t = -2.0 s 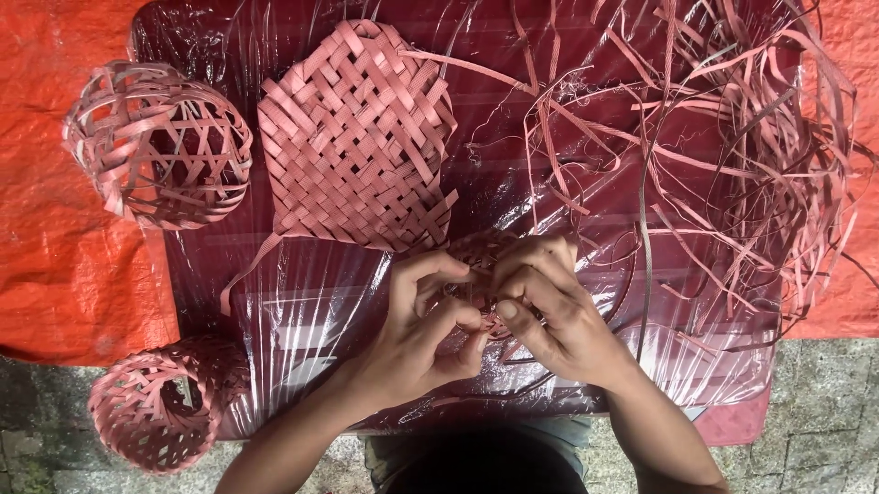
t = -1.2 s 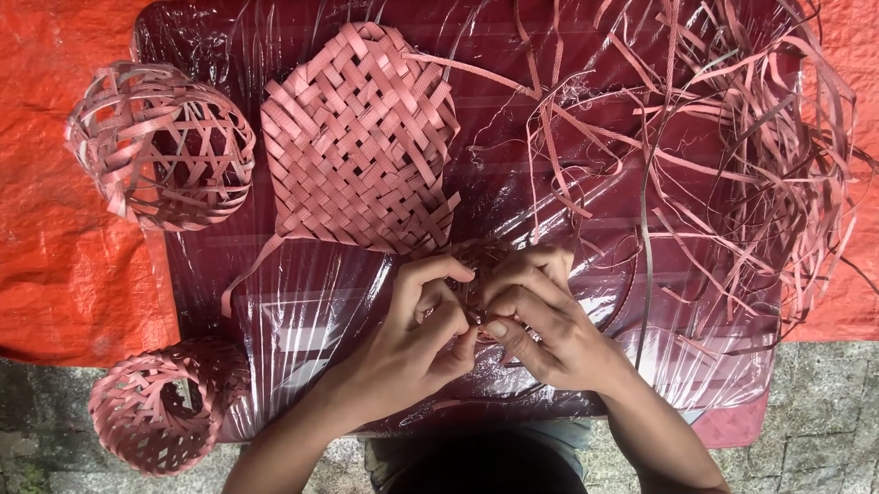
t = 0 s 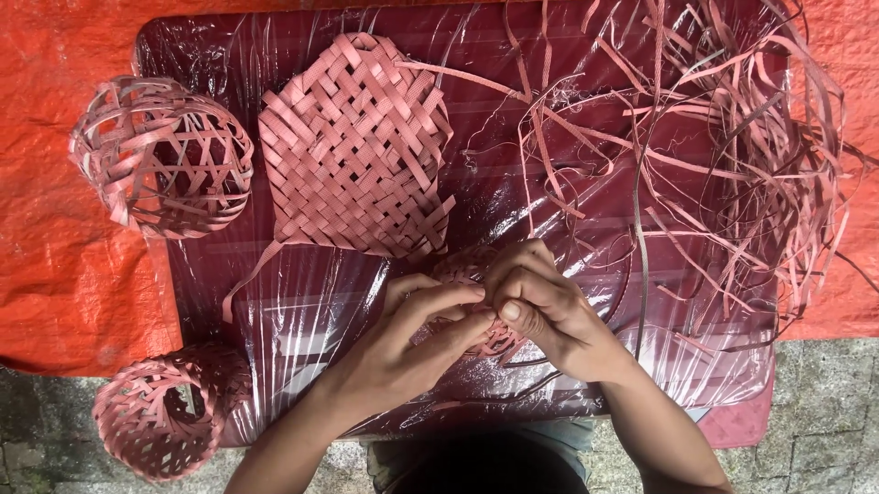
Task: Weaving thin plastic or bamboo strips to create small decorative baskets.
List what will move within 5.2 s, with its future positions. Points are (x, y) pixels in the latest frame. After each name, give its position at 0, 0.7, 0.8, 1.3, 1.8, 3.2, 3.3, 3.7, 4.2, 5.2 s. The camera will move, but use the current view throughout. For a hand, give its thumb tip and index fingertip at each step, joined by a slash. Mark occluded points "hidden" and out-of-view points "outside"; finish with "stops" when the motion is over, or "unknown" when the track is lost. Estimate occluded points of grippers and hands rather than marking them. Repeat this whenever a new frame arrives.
small pink woven cylindrical basket: (481, 302) (486, 306) (487, 306) (498, 304) (483, 322) (517, 308) (517, 307) (520, 298) (485, 281) (468, 276)
left hand: (482, 346)/(488, 312) (480, 353)/(468, 334) (475, 348)/(468, 333) (437, 296)/(417, 220) (390, 339)/(445, 236) (471, 409)/(458, 255) (468, 408)/(463, 246) (468, 406)/(466, 254) (488, 367)/(427, 240) (396, 276)/(477, 270)
right hand: (504, 312)/(497, 320) (491, 329)/(485, 325) (490, 325)/(485, 326) (554, 282)/(534, 293) (519, 404)/(519, 372) (562, 376)/(560, 241) (561, 373)/(556, 237) (557, 342)/(542, 219) (531, 349)/(556, 317) (529, 361)/(542, 264)

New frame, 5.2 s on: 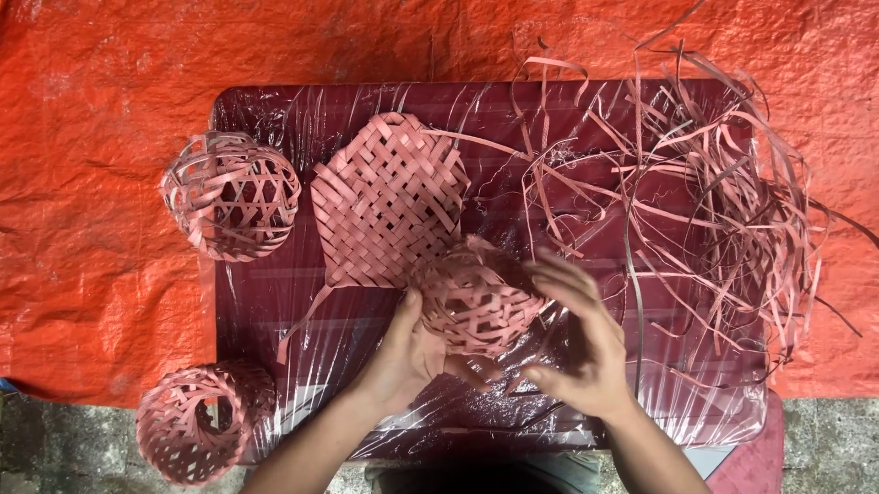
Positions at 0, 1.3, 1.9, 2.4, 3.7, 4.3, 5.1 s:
small pink woven cylindrical basket: (475, 299) (474, 300) (468, 298) (469, 298) (464, 294) (479, 303) (479, 319)
left hand: (414, 296)/(483, 297) (506, 364)/(440, 266) (502, 353)/(442, 275) (504, 352)/(448, 279) (496, 349)/(438, 277) (498, 364)/(444, 263) (420, 304)/(463, 291)
right hand: (527, 372)/(538, 288) (512, 349)/(521, 335) (498, 351)/(507, 345) (496, 353)/(511, 349) (502, 343)/(513, 347) (511, 348)/(545, 279) (520, 378)/(541, 279)

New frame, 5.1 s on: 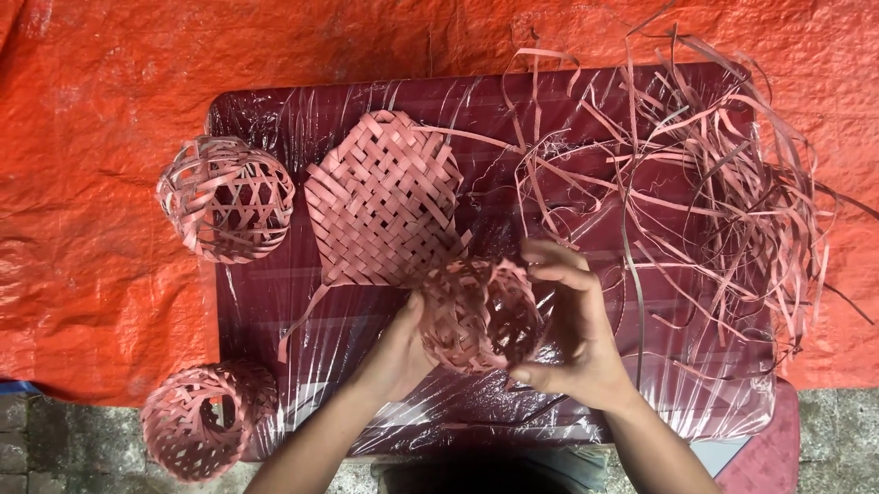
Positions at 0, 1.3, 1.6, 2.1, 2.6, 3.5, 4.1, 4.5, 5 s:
small pink woven cylindrical basket: (478, 314) (495, 307) (495, 310) (480, 314) (502, 337) (486, 339) (504, 357) (491, 343) (478, 332)
left hand: (419, 301)/(465, 287) (497, 375)/(472, 294) (497, 384)/(470, 289) (487, 381)/(440, 269) (510, 416)/(452, 322) (528, 418)/(481, 361) (518, 446)/(440, 382) (522, 387)/(502, 383) (493, 408)/(448, 296)
right hand: (517, 373)/(537, 273) (533, 312)/(519, 259) (536, 310)/(521, 263) (547, 328)/(509, 259) (562, 338)/(511, 280) (546, 317)/(497, 327) (554, 338)/(509, 324) (552, 329)/(497, 332) (527, 298)/(531, 291)

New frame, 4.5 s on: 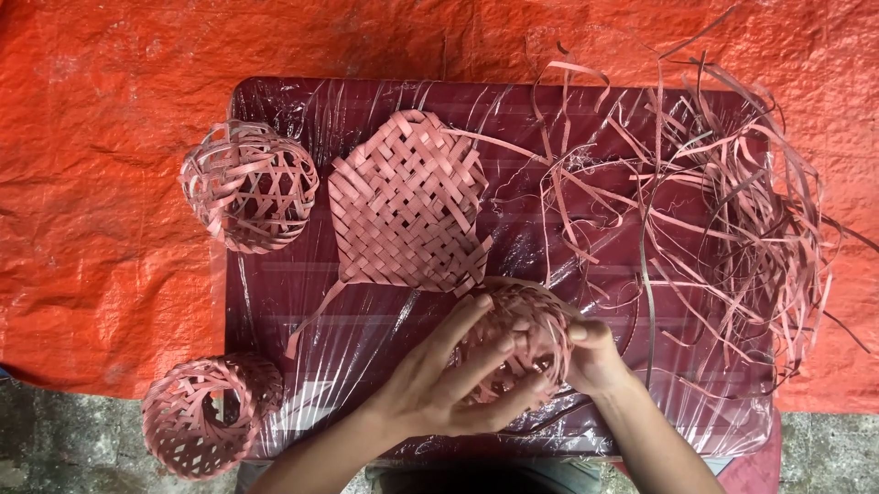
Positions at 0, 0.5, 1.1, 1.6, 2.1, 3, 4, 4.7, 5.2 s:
small pink woven cylindrical basket: (512, 342) (498, 330) (497, 328) (489, 314) (494, 326) (525, 349) (485, 370) (500, 375) (527, 384)
left hand: (542, 386)/(533, 379) (517, 405)/(482, 290) (512, 395)/(475, 291) (508, 376)/(471, 290) (504, 380)/(504, 324) (519, 441)/(517, 394) (421, 287)/(506, 297) (431, 299)/(469, 309) (452, 310)/(487, 316)
right hand: (573, 331)/(513, 331) (548, 300)/(541, 295) (560, 297)/(553, 291) (520, 351)/(544, 285) (531, 387)/(506, 314) (515, 384)/(528, 267) (496, 441)/(532, 334) (522, 361)/(541, 340) (560, 384)/(579, 356)

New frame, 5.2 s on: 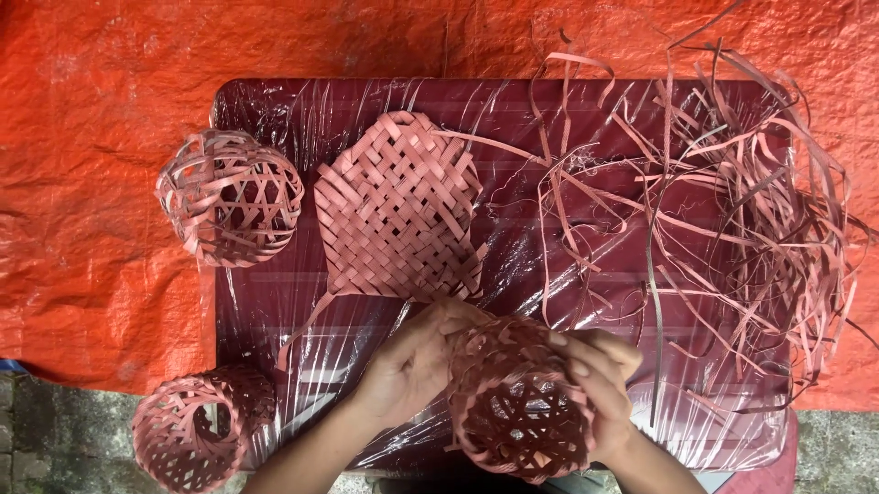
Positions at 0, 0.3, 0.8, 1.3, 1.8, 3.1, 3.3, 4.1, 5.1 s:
small pink woven cylindrical basket: (519, 397) (514, 386) (510, 399) (511, 401) (509, 396) (475, 387) stops
left hand: (438, 319)/(477, 325) (449, 338)/(476, 321) (442, 348)/(508, 307) (447, 362)/(498, 321) (449, 359)/(496, 314) (413, 315)/(488, 323) (416, 317)/(479, 320) (424, 317)/(491, 335) (418, 318)/(487, 329)
right hand: (556, 394)/(576, 366) (522, 398)/(572, 359) (544, 423)/(562, 366) (562, 372)/(553, 347) (552, 406)/(561, 364) (486, 413)/(503, 354) (489, 428)/(508, 364) (496, 450)/(509, 354) (519, 372)/(516, 355)

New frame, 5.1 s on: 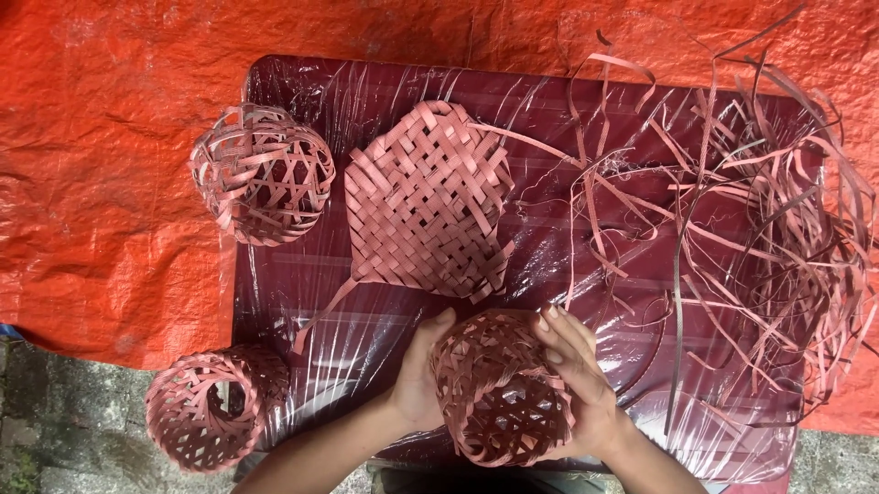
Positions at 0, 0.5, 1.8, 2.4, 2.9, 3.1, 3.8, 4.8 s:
small pink woven cylindrical basket: (501, 388) (500, 378) (540, 359) (525, 395) (509, 401) (523, 390) (534, 355) (525, 362)
left hand: (446, 313)/(514, 329) (443, 292)/(521, 324) (501, 424)/(521, 301) outside/(516, 359) (545, 467)/(497, 364) (524, 493)/(505, 349) (517, 451)/(513, 289) (518, 343)/(490, 344)
right hand: (541, 374)/(543, 356) (523, 462)/(538, 349) (503, 468)/(551, 328) (498, 436)/(557, 345) (496, 426)/(537, 343) (498, 427)/(559, 329) (561, 408)/(554, 317) (603, 360)/(583, 321)

